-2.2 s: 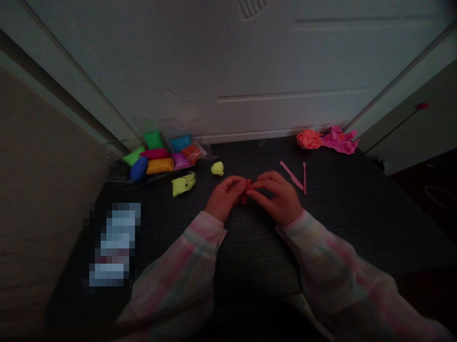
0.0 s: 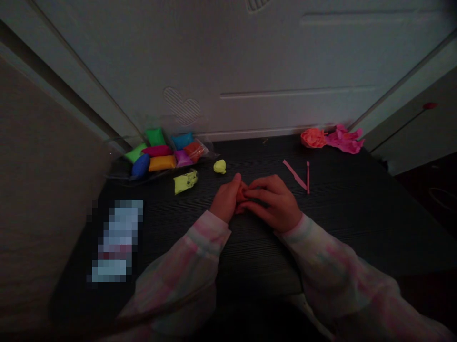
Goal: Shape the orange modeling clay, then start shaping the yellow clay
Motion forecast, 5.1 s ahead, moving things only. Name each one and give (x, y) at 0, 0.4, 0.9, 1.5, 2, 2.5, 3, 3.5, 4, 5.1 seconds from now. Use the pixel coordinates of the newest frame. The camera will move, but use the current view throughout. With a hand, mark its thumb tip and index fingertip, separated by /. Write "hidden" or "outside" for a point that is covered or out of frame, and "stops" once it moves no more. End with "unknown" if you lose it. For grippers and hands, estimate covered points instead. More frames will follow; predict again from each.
small orange modeling clay piece: (242, 195) (241, 197) (242, 201) (239, 210) (240, 214) (243, 204) (244, 199) (246, 197) (249, 193) (256, 186)
left hand: (241, 173)/(248, 193) (244, 175)/(248, 194) (248, 178)/(251, 197) (250, 187)/(253, 204) (254, 192)/(252, 207) (248, 181)/(255, 197) (244, 176)/(254, 197) (243, 175)/(254, 191) (242, 175)/(252, 185) (252, 190)/(251, 180)
right hand: (245, 205)/(243, 198) (245, 206)/(243, 200) (245, 213)/(244, 203) (245, 220)/(242, 212) (244, 224)/(243, 218) (245, 213)/(244, 211) (244, 212)/(244, 206) (247, 207)/(245, 204) (251, 202)/(248, 199) (254, 196)/(257, 191)

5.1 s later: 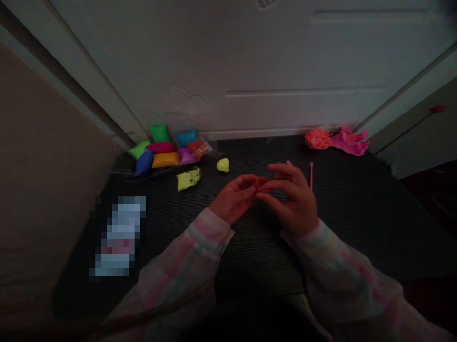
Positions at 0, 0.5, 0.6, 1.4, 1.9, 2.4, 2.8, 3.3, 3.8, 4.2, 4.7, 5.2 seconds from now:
left hand: (256, 189)/(255, 179) (257, 193)/(253, 180) (256, 192)/(253, 180) (255, 187)/(257, 177) (249, 181)/(256, 178) (249, 177)/(257, 181) (254, 183)/(261, 177) (250, 179)/(257, 176) (252, 180)/(259, 179) stops

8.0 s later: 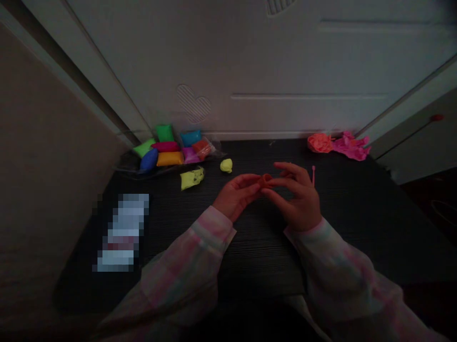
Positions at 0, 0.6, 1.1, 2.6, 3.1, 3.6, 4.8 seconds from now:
left hand: (261, 186)/(259, 178) (260, 187)/(260, 178) (262, 189)/(263, 177) (266, 196)/(260, 179) stops

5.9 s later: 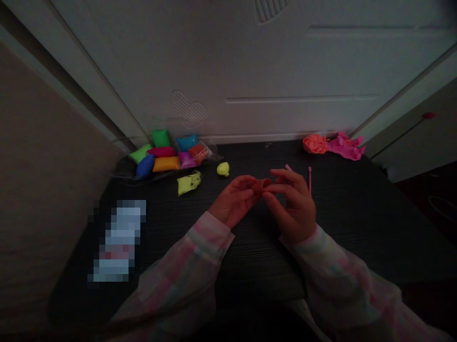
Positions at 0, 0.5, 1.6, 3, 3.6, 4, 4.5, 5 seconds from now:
small orange modeling clay piece: (261, 186) (262, 187) (262, 187) (260, 187) (260, 186) (255, 187) (251, 189) (249, 191)
left hand: (256, 193)/(254, 181) (258, 193)/(261, 182) (254, 190)/(255, 181) (253, 187)/(260, 181) (254, 186)/(259, 179) (252, 183)/(258, 180) (248, 178)/(257, 183) (247, 177)/(256, 189)
right hand: (266, 196)/(263, 192) (262, 198)/(263, 192) (262, 198)/(264, 194) (261, 197)/(263, 192) stops

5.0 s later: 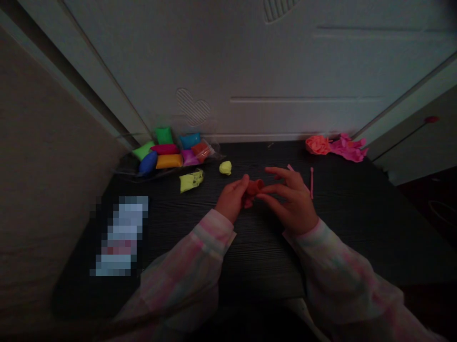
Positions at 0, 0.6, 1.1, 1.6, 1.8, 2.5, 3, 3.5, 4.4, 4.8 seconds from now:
small orange modeling clay piece: (252, 190) (249, 194) (250, 195) (251, 198) (251, 199) (253, 193) stops
left hand: (250, 175)/(258, 188) (247, 174)/(253, 194) (247, 174)/(251, 199) (248, 175)/(251, 200) (248, 176)/(252, 201) (242, 173)/(253, 185) (241, 195)/(250, 183) (252, 202)/(251, 190) (253, 204)/(251, 193) (256, 205)/(252, 194)
right hand: (260, 196)/(260, 193) (258, 200)/(257, 196) (260, 199)/(256, 198) (257, 204)/(256, 201) (255, 208)/(253, 203) (260, 197)/(260, 192) (253, 203)/(254, 183) (259, 201)/(256, 184) (256, 201)/(252, 191) (253, 203)/(250, 193)

